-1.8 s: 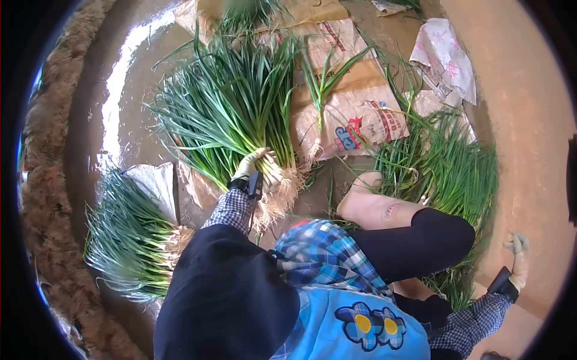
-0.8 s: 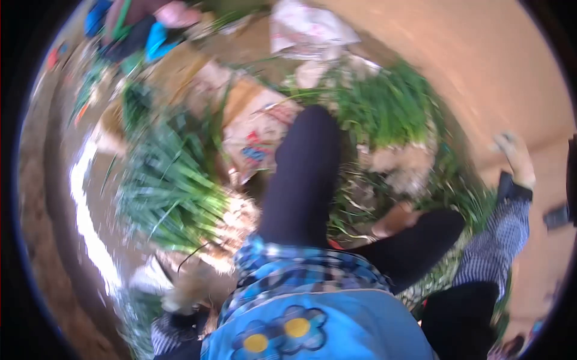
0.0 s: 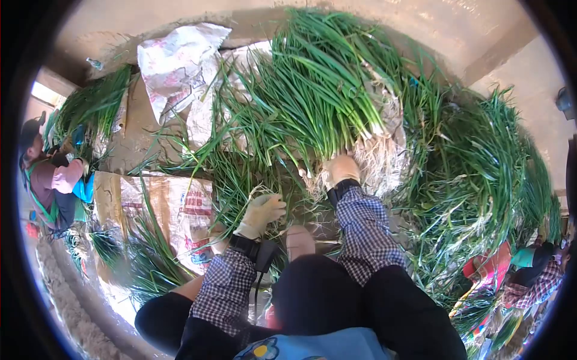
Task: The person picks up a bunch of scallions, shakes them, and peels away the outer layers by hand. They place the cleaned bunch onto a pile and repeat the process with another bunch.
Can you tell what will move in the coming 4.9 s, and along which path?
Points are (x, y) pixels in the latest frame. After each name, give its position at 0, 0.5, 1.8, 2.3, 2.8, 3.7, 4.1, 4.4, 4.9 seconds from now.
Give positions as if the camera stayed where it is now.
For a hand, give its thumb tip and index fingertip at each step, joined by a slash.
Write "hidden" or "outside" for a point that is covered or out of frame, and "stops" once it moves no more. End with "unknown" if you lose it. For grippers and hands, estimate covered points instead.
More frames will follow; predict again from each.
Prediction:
bunch of scallions: hidden (292, 157) (250, 160) (257, 169) (249, 162) (233, 173) (239, 176) stops
left hand: (276, 199)/(281, 197) (286, 191)/(300, 206) (272, 185)/(280, 188) (274, 185)/(283, 191) (267, 182)/(272, 185) (255, 188)/(262, 189) (262, 191)/(264, 194) (257, 189)/(262, 191) (251, 195)/(260, 193)
right hand: (325, 159)/(334, 167) (299, 175)/(298, 193) (321, 167)/(332, 174) (282, 172)/(286, 186) (289, 191)/(291, 190) (288, 165)/(293, 175) (259, 187)/(267, 191) (254, 166)/(246, 183) (251, 160)/(253, 180)

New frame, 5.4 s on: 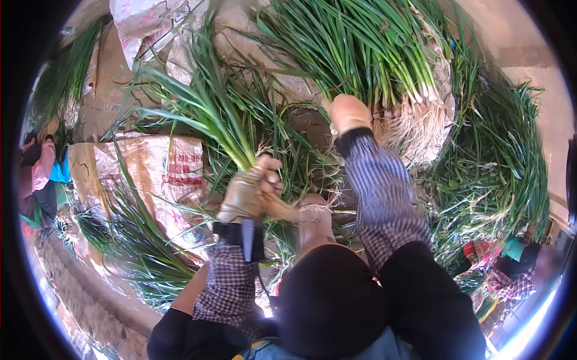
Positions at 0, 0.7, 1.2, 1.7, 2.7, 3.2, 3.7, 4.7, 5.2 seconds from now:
bunch of scallions: (227, 133) (182, 137) (220, 140) (225, 124) (233, 133) (251, 134) (258, 130) (259, 132) (260, 135)
left hand: (264, 160)/(275, 166) (185, 163)/(208, 175) (258, 156)/(277, 150) (287, 152)/(295, 151) (269, 164)/(284, 158) (279, 173)/(291, 175) (278, 162)/(293, 162) (279, 167)/(290, 162) (284, 168)/(295, 170)
right hand: (325, 103)/(334, 113) (282, 198)/(296, 194) (317, 132)/(323, 136) (303, 143)/(308, 151) (345, 127)/(351, 134) (288, 151)/(293, 164) (350, 113)/(354, 115) (348, 131)/(355, 136) (297, 135)/(297, 149)

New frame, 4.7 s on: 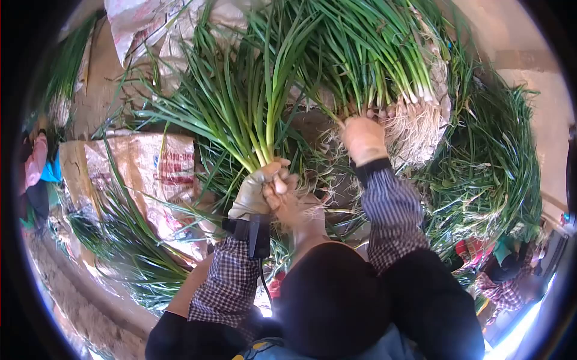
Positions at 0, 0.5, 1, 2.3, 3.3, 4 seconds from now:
bunch of scallions: (252, 130) (254, 134) (227, 125) (234, 127) (255, 131) (227, 125)
left hand: (273, 167)/(284, 161) (279, 169)/(290, 170) (236, 160)/(252, 135) (253, 164)/(270, 151) (274, 167)/(287, 175) (240, 152)/(257, 134)
right hand: (343, 130)/(350, 135) (292, 134)/(292, 148) (286, 181)/(301, 173) (304, 171)/(305, 170) (314, 111)/(307, 123) (313, 122)/(318, 117)

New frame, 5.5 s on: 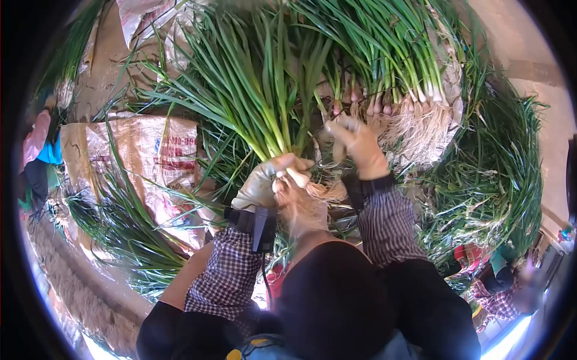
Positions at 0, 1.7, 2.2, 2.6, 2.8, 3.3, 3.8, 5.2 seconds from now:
bunch of scallions: (263, 119) (270, 116) (239, 114) (266, 117) (265, 118) (263, 118) (267, 116) (244, 115)
left hand: (283, 156)/(301, 164) (289, 153)/(304, 159) (231, 145)/(270, 118) (280, 151)/(300, 149) (272, 152)/(297, 151) (263, 155)/(294, 156) (278, 146)/(296, 150) (226, 149)/(274, 142)
right hand: (320, 140)/(315, 136) (326, 128)/(315, 138) (328, 120)/(334, 119) (312, 133)/(317, 139) (295, 122)/(293, 140) (310, 105)/(318, 100) (300, 97)/(317, 106) (285, 137)/(289, 149)

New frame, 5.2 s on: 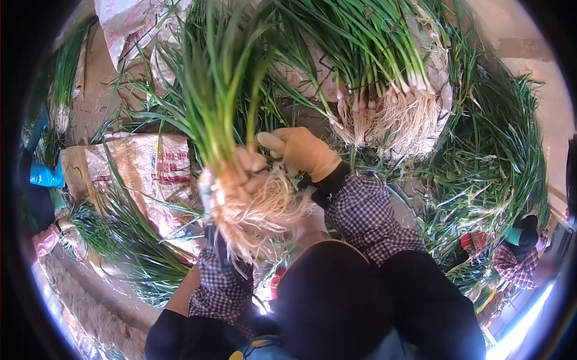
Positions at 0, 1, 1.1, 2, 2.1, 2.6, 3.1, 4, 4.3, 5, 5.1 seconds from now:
bunch of scallions: (219, 130) (233, 122) (231, 125) (151, 235) (155, 306) (181, 280) (140, 268) (162, 220) (177, 209) (170, 276) (167, 268)
left hand: (205, 165)/(252, 153) (232, 159)/(262, 149) (236, 157)/(266, 148) (167, 271)/(201, 233) (177, 336)/(203, 285) (220, 301)/(237, 293) (298, 303)/(266, 272) (202, 321)/(208, 288) (182, 305)/(182, 265) (196, 276)/(203, 280) (220, 265)/(224, 268)
right hand: (268, 145)/(275, 155) (287, 109)/(300, 115) (299, 105)/(309, 112) (462, 159)/(458, 134) (502, 349)/(537, 252) outside (215, 327)/(202, 291) (215, 254)/(206, 214) (247, 253)/(233, 190) (228, 310)/(186, 264) (226, 324)/(178, 278)

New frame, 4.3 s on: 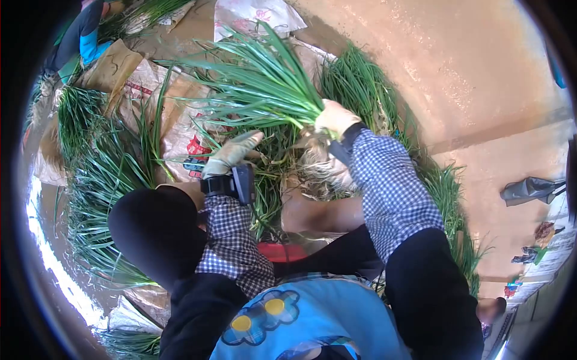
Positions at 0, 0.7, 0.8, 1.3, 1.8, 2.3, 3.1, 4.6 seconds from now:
bunch of scallions: (293, 103) (291, 109) (290, 107) (269, 106) (263, 96) (256, 102) (239, 100) (240, 106)
left hand: (262, 135)/(257, 133) (291, 124)/(291, 129) (301, 131)/(301, 133) (288, 110)/(304, 102) (238, 88)/(259, 78) (252, 89)/(275, 93) (249, 83)/(251, 79) (251, 94)/(255, 89)
right hand: (320, 127)/(321, 111) (320, 127)/(318, 103) (323, 126)/(321, 100) (313, 123)/(304, 101) (305, 139)/(320, 104) (301, 137)/(303, 123) (449, 191)/(444, 199) (322, 129)/(310, 144)

